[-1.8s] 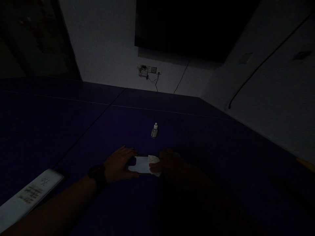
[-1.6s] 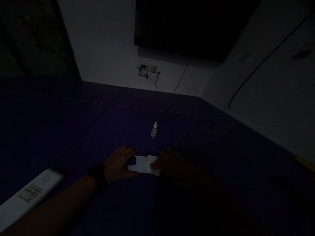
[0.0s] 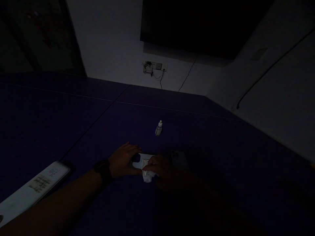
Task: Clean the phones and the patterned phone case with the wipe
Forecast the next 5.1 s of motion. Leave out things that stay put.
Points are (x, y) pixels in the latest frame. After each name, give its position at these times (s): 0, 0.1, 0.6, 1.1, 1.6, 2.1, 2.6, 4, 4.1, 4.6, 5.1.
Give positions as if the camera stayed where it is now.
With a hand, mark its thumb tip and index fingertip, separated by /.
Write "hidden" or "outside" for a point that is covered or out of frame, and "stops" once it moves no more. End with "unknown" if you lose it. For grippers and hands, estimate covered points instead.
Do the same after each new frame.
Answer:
white wipe: (148, 173) (144, 171) (147, 169) (160, 151) (145, 154) (157, 152) (144, 161) (150, 163) (144, 162) (141, 162) (163, 162)
right hand: (157, 182)/(144, 173) (152, 186)/(139, 174) (149, 176)/(147, 172) (163, 159)/(160, 159) (145, 160)/(143, 158) (159, 159)/(155, 159) (148, 167)/(142, 165) (151, 192)/(144, 169) (143, 193)/(136, 169) (135, 193)/(132, 173) (164, 176)/(159, 169)

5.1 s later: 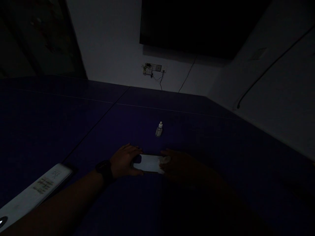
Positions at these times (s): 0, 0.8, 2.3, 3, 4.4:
white wipe: (164, 163) (143, 163) (147, 157) (147, 161) (158, 166)
right hand: (165, 176)/(160, 170) (146, 180)/(139, 171) (150, 162)/(142, 159) (151, 167)/(141, 164) (164, 171)/(154, 172)

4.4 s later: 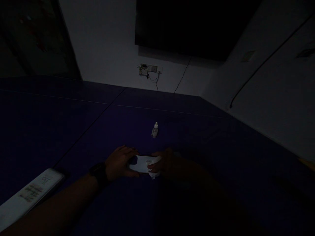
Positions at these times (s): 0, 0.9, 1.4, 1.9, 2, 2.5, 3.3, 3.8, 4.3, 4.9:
light-colored phone case: (144, 164) (144, 164) (141, 161) (142, 163) (142, 165) (141, 173) (136, 178) (135, 182) (135, 185) (135, 185)
white wipe: (154, 167) (153, 170) (152, 172) (150, 176) (149, 180) (158, 161) (153, 152) (146, 163) (143, 176) (147, 166)
left hand: (138, 179)/(140, 155) (137, 177)/(141, 154) (138, 169)/(139, 148) (140, 155)/(137, 143) (141, 158)/(139, 145) (141, 161)/(145, 150) (138, 155)/(149, 157) (140, 156)/(144, 153) (140, 158)/(145, 156) (142, 158)/(146, 157)

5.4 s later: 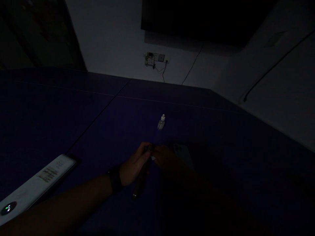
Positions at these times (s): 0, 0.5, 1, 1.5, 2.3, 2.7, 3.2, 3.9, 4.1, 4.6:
light-colored phone case: (142, 175) (141, 177) (141, 177) (141, 177) (143, 175) (142, 175) (141, 175) (143, 168) (154, 158) (150, 159)
white wipe: (154, 158) (152, 161) (148, 178) (147, 182) (148, 181) (146, 193) (146, 185) (152, 192) (171, 179) (169, 164)
left hand: (151, 151)/(153, 149) (151, 150)/(154, 149) (150, 151)/(153, 148) (151, 151)/(153, 149) (149, 150)/(150, 147) (149, 149)/(151, 147) (149, 149)/(150, 147) (141, 140)/(149, 149) (146, 150)/(150, 140) (155, 189)/(154, 148)
right hand: (153, 159)/(149, 160) (151, 162)/(148, 162) (148, 177)/(146, 179) (147, 176)/(146, 178) (149, 179)/(147, 179) (143, 190)/(143, 190) (143, 183)/(145, 186) (140, 200)/(143, 199) (156, 176)/(158, 172) (161, 159)/(160, 157)

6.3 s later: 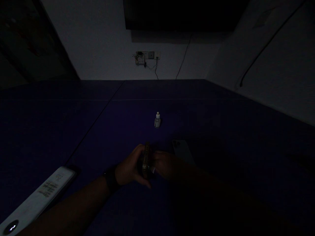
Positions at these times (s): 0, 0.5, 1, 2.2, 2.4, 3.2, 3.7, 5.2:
light-colored phone case: (146, 161) (147, 162) (146, 158) (145, 167) (145, 167) (147, 169) (146, 169) (148, 175)
white wipe: hidden (154, 184) (162, 184) (158, 162) (152, 174) (153, 183) (154, 170) hidden
left hand: (151, 192)/(151, 151) (151, 193)/(151, 151) (152, 183)/(148, 146) (145, 202)/(149, 149) (144, 202)/(149, 150) (144, 206)/(151, 152) (143, 206)/(151, 151) (144, 215)/(154, 155)

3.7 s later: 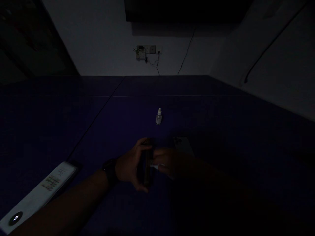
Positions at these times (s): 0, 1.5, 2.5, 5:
light-colored phone case: (147, 165) (149, 171) (144, 159) (150, 150)
white wipe: (156, 167) hidden (153, 168) (157, 159)
left hand: (144, 201)/(152, 147) (145, 209)/(155, 152) (137, 170)/(149, 142) (153, 170)/(153, 140)
right hand: (155, 168)/(150, 170) (153, 151)/(150, 155) (153, 170)/(147, 169) (153, 158)/(147, 161)

